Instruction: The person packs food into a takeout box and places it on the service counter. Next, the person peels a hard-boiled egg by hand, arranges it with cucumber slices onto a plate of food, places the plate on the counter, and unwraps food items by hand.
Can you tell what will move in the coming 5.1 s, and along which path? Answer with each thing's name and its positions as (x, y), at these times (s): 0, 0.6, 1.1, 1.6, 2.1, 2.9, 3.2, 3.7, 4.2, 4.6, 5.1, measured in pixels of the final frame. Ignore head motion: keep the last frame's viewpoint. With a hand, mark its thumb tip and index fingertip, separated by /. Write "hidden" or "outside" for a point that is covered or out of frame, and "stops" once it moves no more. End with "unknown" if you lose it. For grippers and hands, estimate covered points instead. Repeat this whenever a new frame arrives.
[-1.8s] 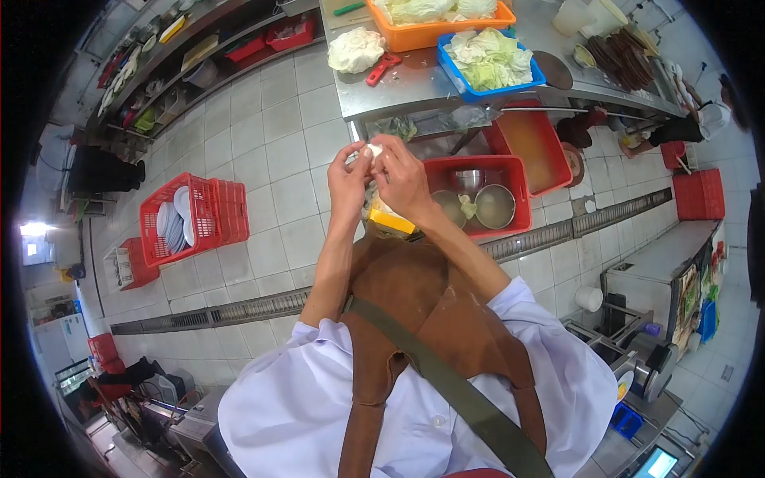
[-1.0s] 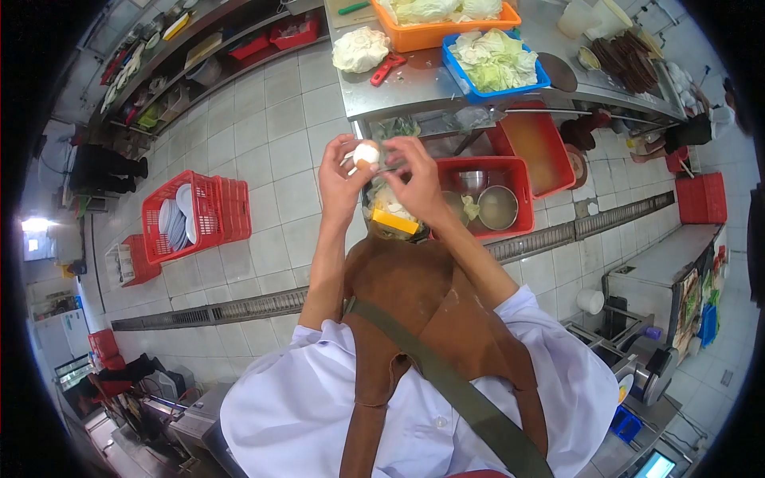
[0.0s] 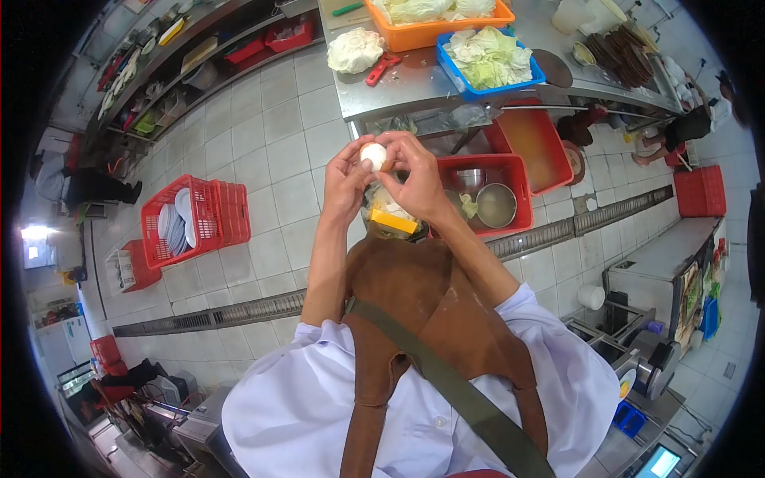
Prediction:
hard-boiled egg: (373, 157) (359, 150) (363, 159) (374, 162) (376, 164) (368, 159) (367, 159) (364, 158) (363, 161) (368, 168) (374, 173)
left hand: (372, 160)/(371, 137) (364, 152)/(358, 131) (351, 153)/(361, 145) (359, 156)/(377, 152) (368, 160)/(370, 145) (376, 164)/(368, 145) (377, 164)/(369, 145) (371, 159)/(362, 145) (357, 157)/(364, 143) (364, 164)/(369, 150) (367, 167)/(372, 155)
right hand: (381, 172)/(389, 158) (386, 181)/(390, 177) (380, 184)/(385, 152) (382, 181)/(389, 165) (386, 180)/(392, 166) (381, 169)/(391, 159) (380, 171)/(389, 158) (381, 172)/(388, 168) (371, 182)/(375, 155) (373, 181)/(381, 164) (380, 184)/(387, 167)

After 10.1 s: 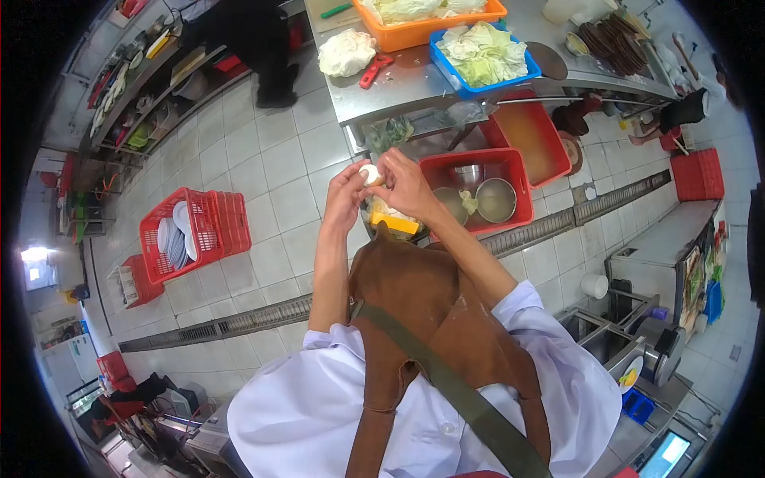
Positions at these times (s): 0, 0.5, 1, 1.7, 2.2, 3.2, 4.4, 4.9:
hard-boiled egg: (371, 174) (372, 174) (360, 176) (505, 232) (482, 439) (487, 470) stops
left hand: (365, 172)/(369, 162) (367, 172)/(372, 161) (366, 180)/(354, 157) (445, 199)/(455, 186) (455, 343)/(458, 335) (491, 367)/(490, 365) (598, 382)/(592, 379) (526, 462)/(521, 464)
right hand: (375, 190)/(383, 173) (378, 189)/(387, 174) (395, 201)/(394, 175) (508, 243)/(515, 232) (484, 441)/(488, 446) (478, 466)/(479, 465) (639, 433)/(641, 439) (460, 456)/(455, 450)

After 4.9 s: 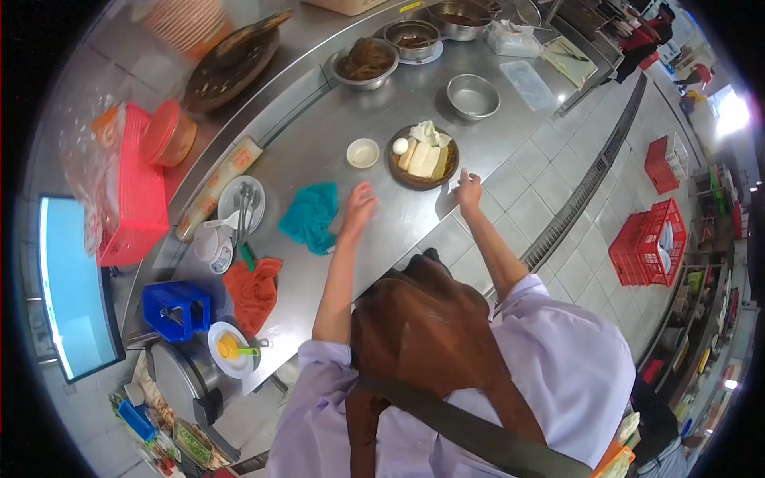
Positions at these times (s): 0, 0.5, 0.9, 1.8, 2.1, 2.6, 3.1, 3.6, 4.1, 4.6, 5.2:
hard-boiled egg: (400, 146) (400, 146) (411, 151) (408, 167) stops
cucumber slices: hidden hidden hidden hidden hidden hidden hidden hidden hidden outside (418, 113)
left hand: (376, 198)/(369, 183) (406, 173)/(384, 155) (420, 181)/(392, 162) (426, 184)/(400, 183) (426, 182)/(406, 194) (415, 214)/(400, 220) (83, 290)/(51, 293) (68, 283)/(42, 286) (101, 296)/(77, 300) (94, 249)/(68, 259) (414, 125)/(406, 114)
right hand: (463, 170)/(466, 174) (459, 152)/(459, 153) (475, 146)/(468, 141) (457, 128)/(454, 121) outside outside outside outside outside outside (428, 108)/(424, 106)

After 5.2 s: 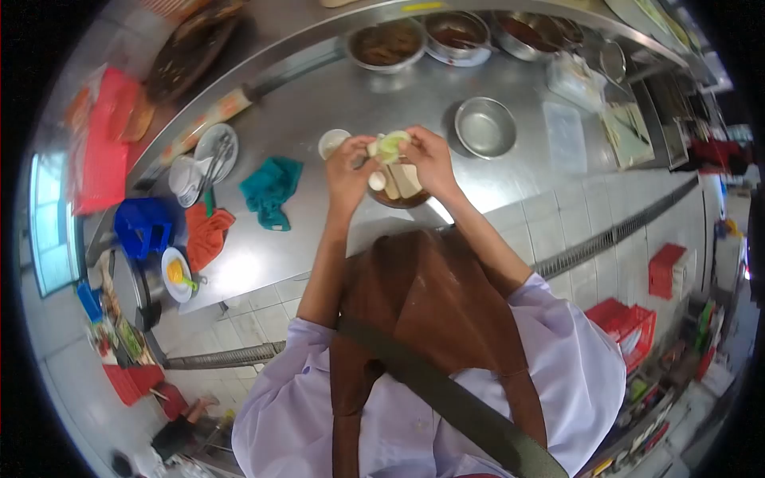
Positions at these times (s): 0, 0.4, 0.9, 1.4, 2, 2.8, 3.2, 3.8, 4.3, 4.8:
hard-boiled egg: (378, 180) (378, 180) (378, 180) (375, 181) (396, 270) (567, 401) (601, 415) (620, 439) (632, 444) (628, 433)
brown plate of food: (400, 176) (400, 176) (400, 176) (400, 170) (404, 235) (554, 406) (588, 424) (610, 444) (624, 449) (620, 438)
cucumber slices: (388, 147) (394, 149) (384, 148) (388, 150) (375, 237) (563, 431) (599, 434) (622, 453) (632, 449) (629, 436)
left hand: (376, 159)/(374, 143) (379, 152)/(385, 141) (373, 152)/(374, 136) (369, 187)/(364, 170) (368, 280)/(374, 252) (569, 419)/(554, 418) (605, 422)/(595, 426) (626, 439)/(619, 442) (637, 438)/(631, 441) (635, 430)/(631, 432)
right hand: (402, 145)/(401, 140) (405, 147)/(403, 143) (396, 146)/(389, 138) (433, 166)/(435, 159) (428, 201)/(417, 198) (558, 429)/(559, 439) (595, 436)/(597, 438) (616, 456)/(619, 458) (617, 463)/(618, 464) (607, 457)/(608, 462)

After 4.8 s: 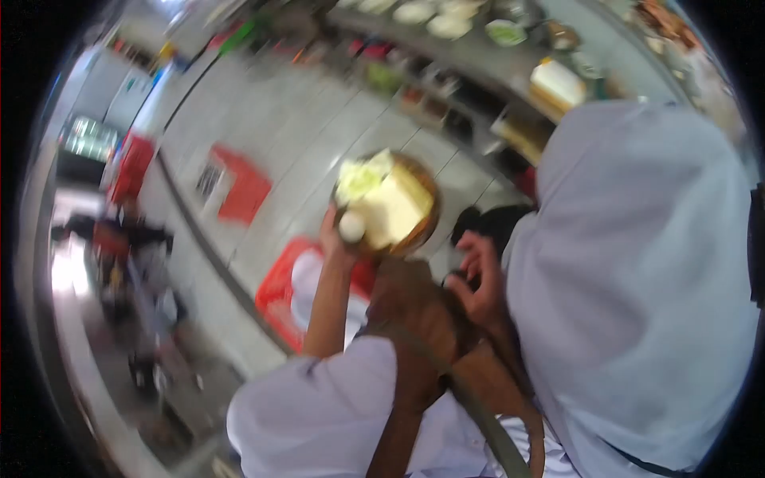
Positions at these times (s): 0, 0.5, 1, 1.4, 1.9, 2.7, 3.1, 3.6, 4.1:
hard-boiled egg: (351, 226) (341, 223) (418, 182) (458, 189) (607, 163) (645, 130) (655, 121) (651, 140) (646, 150)
brown plate of food: (386, 204) (376, 221) (442, 191) (467, 204) (607, 189) (666, 149) (660, 142) (656, 158) (649, 166)
cucumber slices: (360, 179) (367, 189) (441, 167) (475, 184) (615, 175) (656, 145) (665, 138) hidden hidden
left hand: (331, 204)/(349, 192) (334, 197)/(360, 190) (416, 164)/(435, 167) (451, 171)/(469, 182) (465, 174)/(482, 176) (495, 173)/(505, 178) (481, 169)/(491, 175) (473, 172)/(483, 178) (468, 173)/(478, 178)
right hand: (451, 282)/(463, 243) (434, 290)/(444, 275) (452, 232)/(459, 218) (474, 233)/(483, 224) (606, 214)/(611, 210) (671, 156)/(673, 158) (652, 149)/(660, 153) (652, 157)/(661, 162) (649, 164)/(659, 171)

